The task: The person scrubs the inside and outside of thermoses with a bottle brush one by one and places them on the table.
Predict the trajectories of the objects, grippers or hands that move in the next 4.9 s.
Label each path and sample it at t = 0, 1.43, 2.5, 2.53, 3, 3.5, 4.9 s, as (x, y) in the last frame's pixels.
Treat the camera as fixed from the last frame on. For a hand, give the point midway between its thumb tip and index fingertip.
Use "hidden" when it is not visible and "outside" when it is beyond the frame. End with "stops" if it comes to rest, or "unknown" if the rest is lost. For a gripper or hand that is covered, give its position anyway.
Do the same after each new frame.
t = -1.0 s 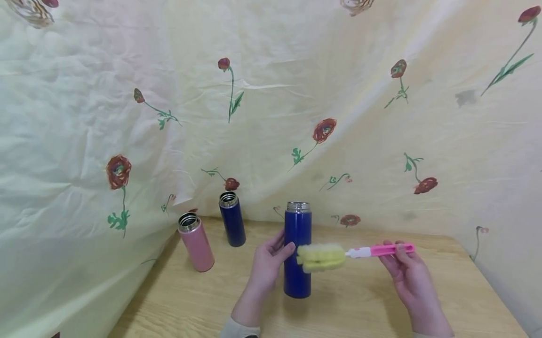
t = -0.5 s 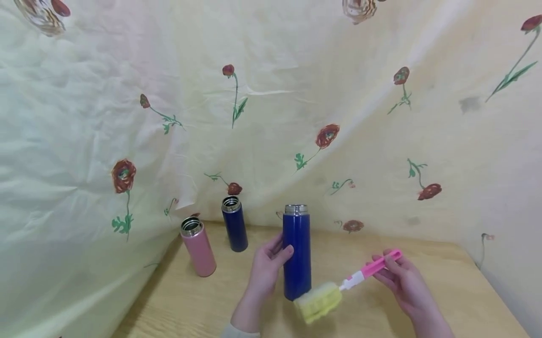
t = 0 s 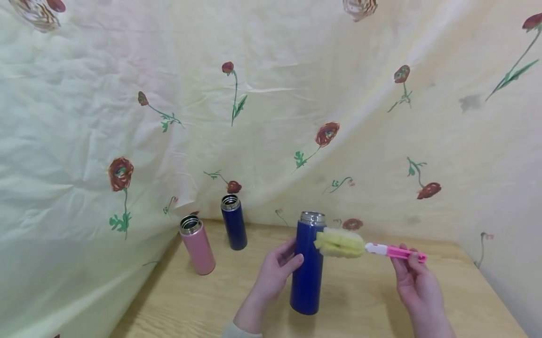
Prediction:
large blue thermos: (308, 264) (309, 264) (300, 257) (300, 257) (298, 256) (304, 263) (306, 261)
bottle brush with pink handle and yellow sponge head: (373, 249) (371, 243) (355, 267) (353, 270) (351, 278) (367, 251) (367, 243)
right hand: (421, 251) (426, 249) (399, 253) (399, 253) (396, 254) (416, 252) (418, 253)

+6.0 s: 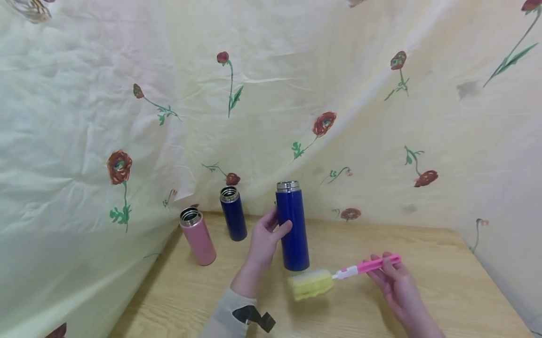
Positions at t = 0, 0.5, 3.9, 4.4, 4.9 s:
large blue thermos: (292, 226) (293, 228) (372, 238) stops
bottle brush with pink handle and yellow sponge head: (346, 273) (342, 275) hidden (441, 248) (367, 218)
left hand: (295, 212) (294, 213) (339, 232) (239, 230) (190, 230)

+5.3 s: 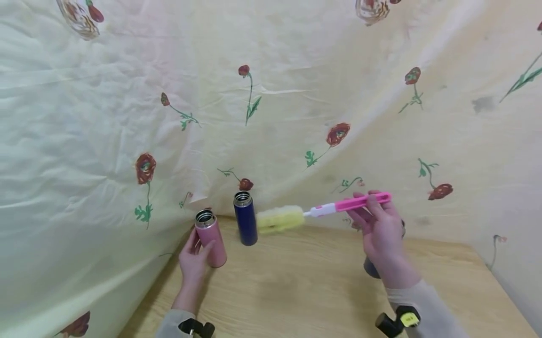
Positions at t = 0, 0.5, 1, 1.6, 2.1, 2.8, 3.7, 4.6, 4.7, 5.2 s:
pink thermos: (212, 239) (212, 240) (213, 242) (213, 241) (214, 242) (214, 241) (230, 235) (298, 259) (300, 260) (299, 256)
bottle brush with pink handle and yellow sponge head: (323, 209) (269, 187) (238, 181) (215, 186) (208, 199) (210, 218) (242, 223) (322, 250) (332, 249) (340, 249)
left hand: (214, 233) (215, 234) (215, 236) (216, 236) (216, 236) (217, 237) (239, 238) (306, 260) stops
right hand: (378, 193) (316, 160) (269, 152) (224, 161) (211, 175) (213, 207) (258, 208) (366, 234) (376, 235) (392, 240)

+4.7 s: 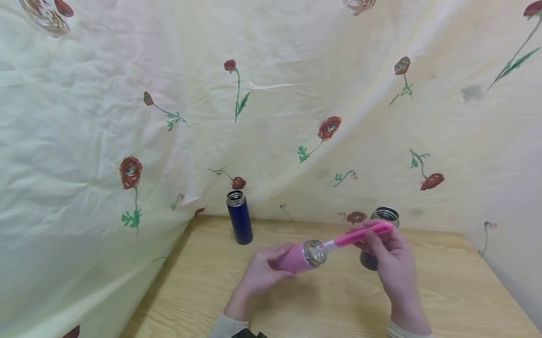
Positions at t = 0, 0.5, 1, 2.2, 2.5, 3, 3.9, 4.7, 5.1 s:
pink thermos: (296, 258) (294, 254) (289, 250) (295, 257) (295, 255) (291, 251) (286, 249) (283, 247) (288, 252)
bottle brush with pink handle and yellow sponge head: (327, 246) (335, 245) (340, 243) (311, 251) (313, 250) (327, 244) (342, 246) (331, 246) (315, 253)
left hand: (303, 259) (302, 256) (297, 254) (304, 259) (303, 258) (299, 253) (295, 252) (291, 249) (295, 253)
right hand: (371, 230) (387, 234) (396, 231) (337, 247) (344, 237) (372, 233) (406, 235) (389, 246) (365, 252)

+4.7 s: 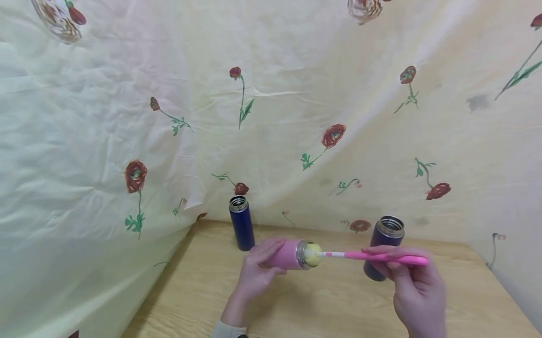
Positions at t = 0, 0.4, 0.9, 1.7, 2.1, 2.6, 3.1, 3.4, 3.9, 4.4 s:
pink thermos: (285, 254) (291, 259) (296, 261) (291, 255) (289, 255) (286, 255) (280, 253) (276, 248) (285, 256) (285, 258)
bottle brush with pink handle and yellow sponge head: (336, 254) (320, 261) (314, 259) (329, 252) (342, 252) (354, 251) (358, 250) (382, 241) (367, 246) (361, 248)
left hand: (294, 256) (298, 261) (304, 263) (299, 257) (298, 258) (294, 258) (289, 255) (283, 251) (292, 257) (292, 258)
right hand: (396, 256) (371, 260) (344, 257) (380, 244) (403, 242) (422, 241) (431, 239) (469, 243) (444, 244) (432, 243)

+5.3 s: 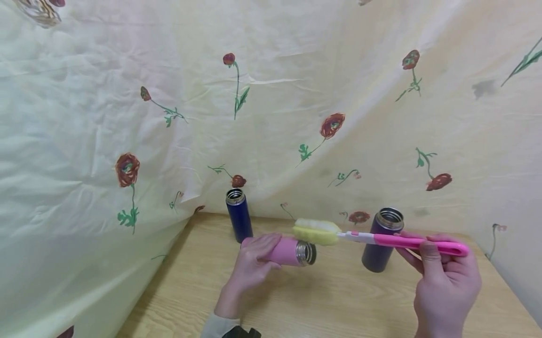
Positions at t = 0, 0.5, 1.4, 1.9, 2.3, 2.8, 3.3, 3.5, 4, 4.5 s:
pink thermos: (282, 251) (280, 249) (277, 243) (277, 241) (278, 241) (277, 241) (285, 249) (295, 252) (304, 258) (306, 260)
bottle brush with pink handle and yellow sponge head: (364, 238) (366, 238) (366, 243) (364, 250) (363, 255) (362, 256) (389, 234) (388, 237) (383, 236) (376, 235)
left hand: (290, 251) (288, 251) (284, 245) (283, 244) (284, 244) (284, 244) (289, 239) (298, 239) (309, 240) (311, 242)
right hand: (436, 237) (436, 237) (430, 237) (425, 238) (426, 239) (436, 242) (469, 243) (460, 247) (452, 245) (441, 243)

